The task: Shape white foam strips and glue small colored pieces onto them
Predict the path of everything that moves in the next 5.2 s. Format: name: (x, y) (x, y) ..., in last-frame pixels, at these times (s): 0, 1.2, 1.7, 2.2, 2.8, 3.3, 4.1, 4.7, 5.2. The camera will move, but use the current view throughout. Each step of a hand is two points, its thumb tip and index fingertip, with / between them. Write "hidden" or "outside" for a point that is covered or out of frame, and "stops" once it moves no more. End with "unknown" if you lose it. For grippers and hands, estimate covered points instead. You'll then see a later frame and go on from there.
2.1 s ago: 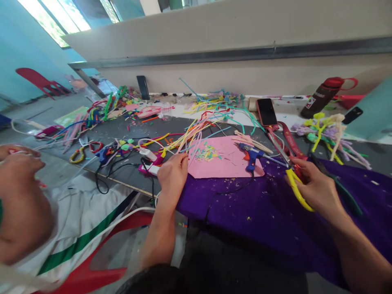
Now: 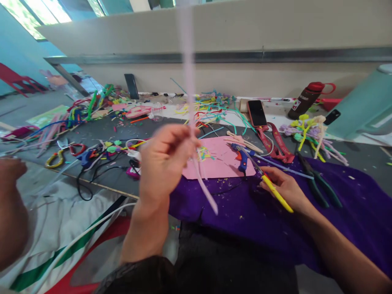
yellow and red handled scissors: (265, 179) (271, 178) (286, 170) (272, 173) (275, 173) (274, 173) (263, 175) (267, 176) (266, 174)
lilac pipe cleaner: (192, 123) (249, 203) (248, 206) (255, 206) (266, 204) (263, 207) (241, 203) (217, 203) (209, 188)
lilac pipe cleaner: (207, 159) (207, 159) (207, 159) (207, 159) (205, 162) (180, 154) stops
left hand: (194, 143)/(196, 136) (268, 190)/(265, 182) (262, 186)/(260, 193) (269, 194)/(268, 204) (210, 180)/(216, 177) (183, 168)/(187, 165) (251, 185)/(250, 180) (236, 172)/(235, 169) (225, 159)/(226, 158)
right hand: (261, 185)/(259, 172) (269, 176)/(258, 175) (275, 176)/(271, 165) (263, 183)/(263, 168) (266, 178)/(269, 175) (265, 178)/(266, 177) (252, 180)/(252, 175) (259, 181)/(255, 172) (262, 180)/(255, 171)

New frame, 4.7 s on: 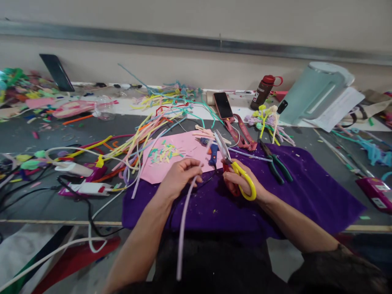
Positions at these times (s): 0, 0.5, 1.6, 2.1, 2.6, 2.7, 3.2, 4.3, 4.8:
yellow and red handled scissors: (233, 168) (232, 166) (222, 162) (227, 159) (226, 171) (224, 172) (220, 174) (220, 167) (213, 176)
lilac pipe cleaner: (185, 208) (175, 193) (194, 212) (174, 209) (169, 207) (170, 208) (172, 209) (170, 219) (167, 221)
left hand: (203, 170)/(202, 167) (190, 158)/(193, 157) (214, 185)/(213, 186) (197, 167)/(201, 162) (193, 163)/(198, 158) (194, 164)/(198, 158) (200, 167)/(203, 163) (199, 168)/(200, 172) (198, 166)/(198, 170)
right hand: (226, 175)/(223, 166) (228, 174)/(223, 165) (212, 172)/(212, 158) (221, 167)/(220, 158) (220, 182)/(216, 169) (219, 184)/(215, 170) (215, 183)/(212, 170) (211, 172)/(216, 175) (205, 183)/(209, 180)

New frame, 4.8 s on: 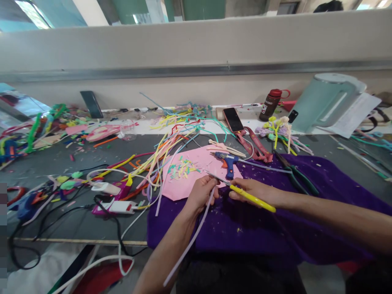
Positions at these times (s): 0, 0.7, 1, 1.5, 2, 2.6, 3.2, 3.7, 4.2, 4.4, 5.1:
yellow and red handled scissors: (236, 189) (245, 181) (237, 188) (233, 179) (240, 189) (235, 183) (236, 189) (237, 182) (237, 189) (235, 188) (243, 183)
lilac pipe cleaner: (194, 238) (197, 227) (198, 229) (201, 217) (201, 219) (201, 215) (197, 215) (203, 208) (201, 209) (203, 209) (206, 202)
right hand: (229, 197)/(232, 194) (237, 186)/(240, 189) (230, 194)/(233, 193) (225, 183)/(229, 185) (234, 195)/(235, 192) (228, 188)/(233, 189) (229, 194)/(235, 198) (230, 186)/(235, 188) (230, 194)/(237, 200) (229, 192)/(234, 195) (235, 187)/(240, 190)

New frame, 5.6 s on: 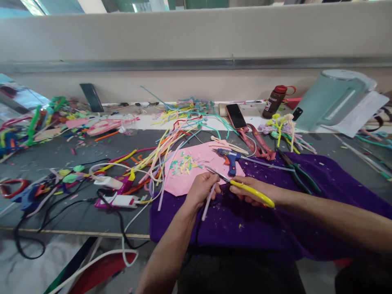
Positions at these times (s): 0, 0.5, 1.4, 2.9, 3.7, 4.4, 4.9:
yellow and red handled scissors: (236, 185) (242, 179) (242, 179) (246, 180) (236, 181) (237, 188) (238, 185)
lilac pipe cleaner: (209, 200) (214, 194) (214, 189) (217, 186) (217, 183) hidden hidden
right hand: (228, 187)/(232, 190) (234, 183)/(240, 187) (234, 183)/(241, 187) (238, 186)/(244, 188) (229, 185)/(232, 185) (230, 194)/(230, 191) (231, 189)/(233, 190)

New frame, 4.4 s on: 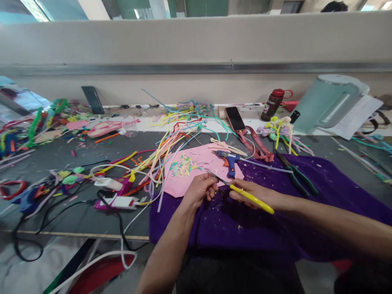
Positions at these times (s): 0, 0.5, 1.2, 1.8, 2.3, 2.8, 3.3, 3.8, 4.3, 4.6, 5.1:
yellow and red handled scissors: (236, 189) (236, 186) (282, 197) (336, 181) (322, 174) (329, 177) (327, 179) stops
left hand: (218, 180)/(217, 183) (218, 178)/(216, 184) (215, 173)/(214, 176) (218, 174)/(216, 176) (218, 173)/(215, 177) (220, 174)/(216, 177) (220, 174)/(216, 177) (217, 172)/(213, 175) (202, 159)/(202, 160) (203, 164)/(204, 161) (203, 165)/(207, 163)
right hand: (229, 195)/(229, 192) (230, 190)/(232, 191) (282, 201)/(273, 185) (330, 182)/(334, 169) (325, 180)/(324, 170) (326, 171)/(324, 165) (319, 156)/(315, 158) (243, 164)/(241, 165) (207, 162)/(202, 162) (221, 144)/(220, 147) (228, 149)/(230, 150)

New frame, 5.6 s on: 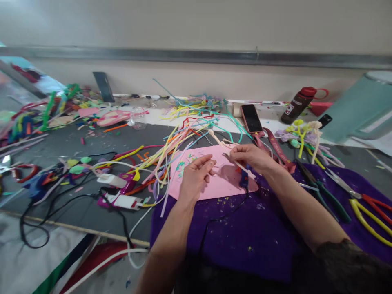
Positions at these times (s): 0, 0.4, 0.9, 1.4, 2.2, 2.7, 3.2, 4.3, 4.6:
cream pipe cleaner with knotted tip: (232, 154) (215, 188) (226, 201) (210, 199) (204, 198) stops
blue hot glue gun: (244, 173) (244, 173) (244, 173) (244, 173) (244, 173) (244, 173) (244, 173) (242, 165) (242, 165)
left hand: (213, 163)/(212, 157) (209, 163)/(211, 164) (229, 174)/(228, 180) (211, 164)/(212, 160) (211, 164)/(212, 159) (211, 164)/(212, 161) stops
right hand: (230, 157)/(234, 161) (218, 170)/(220, 174) (221, 164)/(222, 166) (228, 154)/(224, 151) (246, 150)/(243, 152) (256, 168)/(256, 165) (256, 167)/(252, 161) (245, 176)/(244, 159) (244, 173)/(245, 159)

